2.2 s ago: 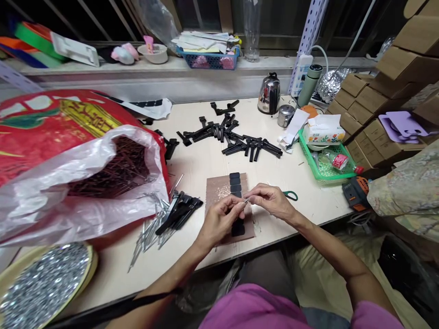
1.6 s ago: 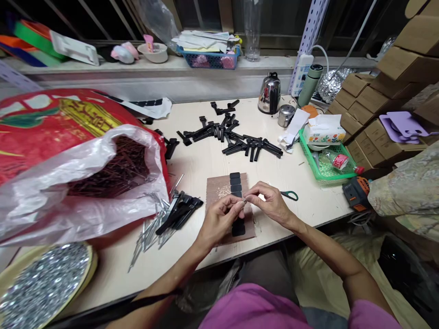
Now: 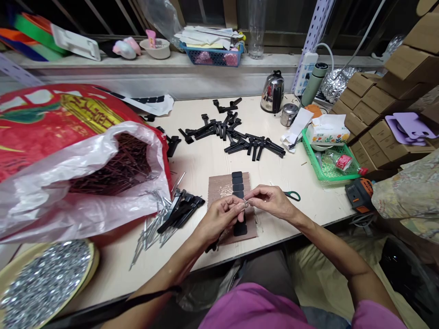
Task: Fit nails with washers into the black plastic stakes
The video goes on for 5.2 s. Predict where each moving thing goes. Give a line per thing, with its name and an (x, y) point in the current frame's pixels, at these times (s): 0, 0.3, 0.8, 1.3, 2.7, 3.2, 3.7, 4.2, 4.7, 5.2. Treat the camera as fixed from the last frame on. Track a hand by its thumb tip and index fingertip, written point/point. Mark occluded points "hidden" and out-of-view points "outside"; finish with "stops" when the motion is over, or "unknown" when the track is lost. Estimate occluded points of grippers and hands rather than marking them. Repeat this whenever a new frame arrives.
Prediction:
black plastic stake with nail: (224, 229) (232, 213) (231, 213) (229, 213) (218, 228) (219, 227) (220, 227) (223, 222) stops
left hand: (250, 202)/(245, 209) (249, 202)/(244, 210) (248, 201)/(243, 209) (248, 199)/(242, 207) (244, 199)/(248, 201) (244, 198)/(249, 199) (243, 196)/(249, 198) (244, 197)/(249, 198) (247, 203)/(251, 206) (248, 205)/(251, 210)
right hand: (245, 200)/(242, 198) (246, 198)/(242, 199) (243, 197)/(245, 202) (243, 196)/(239, 196) (243, 196)/(240, 197) (242, 194)/(242, 193) (243, 189)/(243, 192) (243, 191)/(240, 194) (247, 199)/(244, 201) (249, 202)/(243, 204)

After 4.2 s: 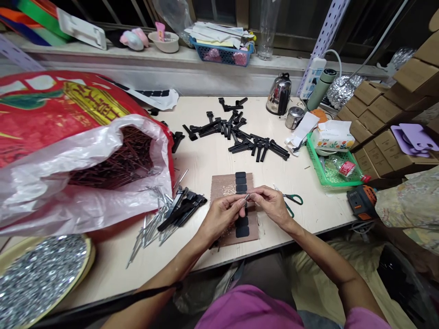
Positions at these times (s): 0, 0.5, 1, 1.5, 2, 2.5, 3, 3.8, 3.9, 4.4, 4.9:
left hand: (251, 199)/(254, 200) (254, 206)/(256, 209) (255, 208)/(255, 213) (255, 214)/(253, 220) (256, 210)/(255, 213) (257, 209)/(257, 213) (250, 210)/(254, 209) (255, 206)/(254, 213) (255, 206)/(254, 211) (253, 207)/(254, 210) (250, 209)/(255, 209)
right hand: (249, 194)/(246, 196) (253, 202)/(249, 203) (255, 205)/(248, 206) (256, 210)/(250, 212) (255, 205)/(253, 207) (255, 208)/(254, 205) (251, 202)/(254, 205) (254, 201)/(249, 203) (254, 200)/(250, 202) (254, 203)/(248, 204) (252, 207)/(251, 207)

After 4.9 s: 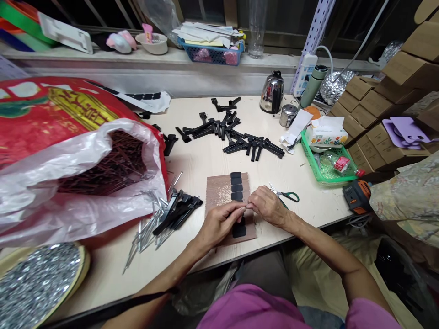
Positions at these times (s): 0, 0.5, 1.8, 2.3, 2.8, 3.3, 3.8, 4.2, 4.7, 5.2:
black plastic stake with nail: (225, 219) (225, 218) (219, 219) (240, 207) (265, 180) (260, 175) (259, 182) (261, 185) (263, 202) (262, 205)
left hand: (244, 208)/(249, 208) (243, 207)/(247, 209) (247, 215)/(247, 220) (240, 185)/(241, 185) (228, 203)/(227, 188) (221, 209)/(219, 190) stops
right hand: (246, 206)/(245, 206) (248, 201)/(250, 200) (247, 207)/(255, 220) (235, 195)/(232, 198) (253, 177)/(253, 181) (249, 185)/(249, 190) (245, 187)/(246, 192) (251, 186)/(251, 188) (249, 203)/(249, 208) (252, 210)/(252, 215)

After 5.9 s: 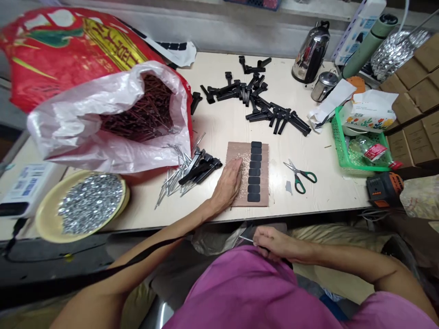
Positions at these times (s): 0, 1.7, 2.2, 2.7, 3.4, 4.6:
black plastic stake with nail: hidden hidden hidden hidden (177, 154) (132, 177)
left hand: (240, 174)/(244, 159) (236, 176)/(244, 161) (184, 179)/(182, 173) (180, 181)/(182, 180) (98, 186)/(109, 187) (27, 183)/(66, 184)
right hand: (254, 240)/(257, 246) (256, 210)/(261, 217) (235, 215)/(231, 225) (183, 187)/(168, 185) (173, 161)/(174, 162) (108, 184)/(97, 180)

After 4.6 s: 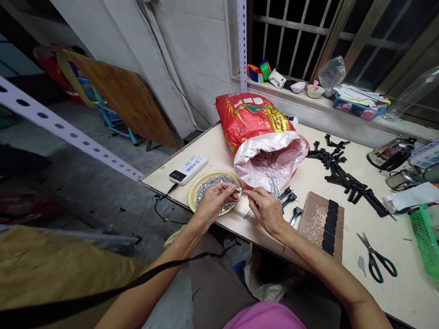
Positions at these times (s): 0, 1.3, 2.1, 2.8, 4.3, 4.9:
black plastic stake with nail: (259, 199) (303, 218) (309, 232) stops
small silver washer: (237, 189) (285, 204) (290, 214) (288, 218) (287, 216) (285, 216)
left hand: (238, 187)/(234, 189) (290, 205)/(280, 204) (295, 212)/(286, 213) (289, 218)/(278, 223) (290, 213)/(276, 221) (286, 214)/(276, 222)
right hand: (247, 198)/(240, 192) (287, 208)/(284, 209) (293, 216)/(296, 225) (289, 223)/(292, 229) (291, 221)/(287, 221) (289, 222)/(284, 222)

